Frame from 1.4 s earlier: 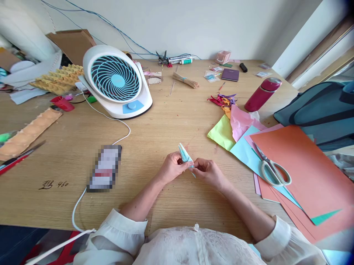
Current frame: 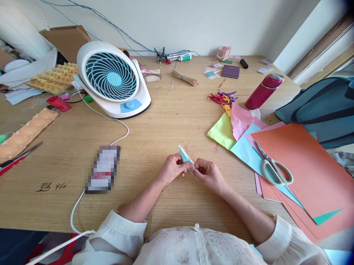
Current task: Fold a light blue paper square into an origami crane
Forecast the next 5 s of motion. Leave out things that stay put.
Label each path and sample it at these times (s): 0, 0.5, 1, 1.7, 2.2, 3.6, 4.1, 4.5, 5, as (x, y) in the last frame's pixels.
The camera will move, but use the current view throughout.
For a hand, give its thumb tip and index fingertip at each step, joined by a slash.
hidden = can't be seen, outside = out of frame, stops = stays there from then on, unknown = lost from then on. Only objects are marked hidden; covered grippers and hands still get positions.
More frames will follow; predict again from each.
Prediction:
light blue folded origami paper: (187, 160) (186, 159) (192, 158) (188, 159) (186, 157) (187, 158) (185, 156) (172, 149) (182, 146)
white-handled scissors: (272, 164) (272, 164) (272, 164) (272, 164) (272, 164) (272, 164) (272, 164) (272, 164) (256, 167)
left hand: (196, 164)/(190, 166) (197, 163)/(189, 166) (195, 163)/(193, 165) (195, 162)/(191, 166) (190, 160)/(186, 165) (192, 160)/(187, 167) (187, 156)/(182, 162) (177, 147)/(173, 152) (186, 145)/(182, 148)
right hand: (190, 169)/(197, 175) (189, 168)/(197, 175) (192, 166)/(199, 172) (191, 168)/(199, 175) (191, 168)/(197, 174) (189, 171)/(197, 178) (191, 169)/(191, 182) (260, 162)/(260, 161) unknown

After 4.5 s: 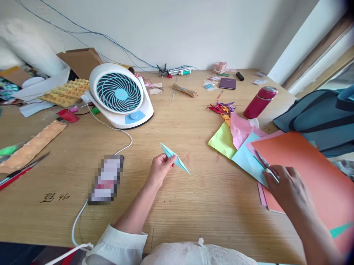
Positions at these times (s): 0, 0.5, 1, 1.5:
light blue folded origami paper: (175, 158) (185, 156) (182, 136) (181, 139)
white-handled scissors: (268, 169) (254, 173) (234, 178) (205, 186)
left hand: (179, 156)/(175, 161) (188, 155)/(185, 158) (187, 134)/(183, 138) (189, 135)/(183, 141)

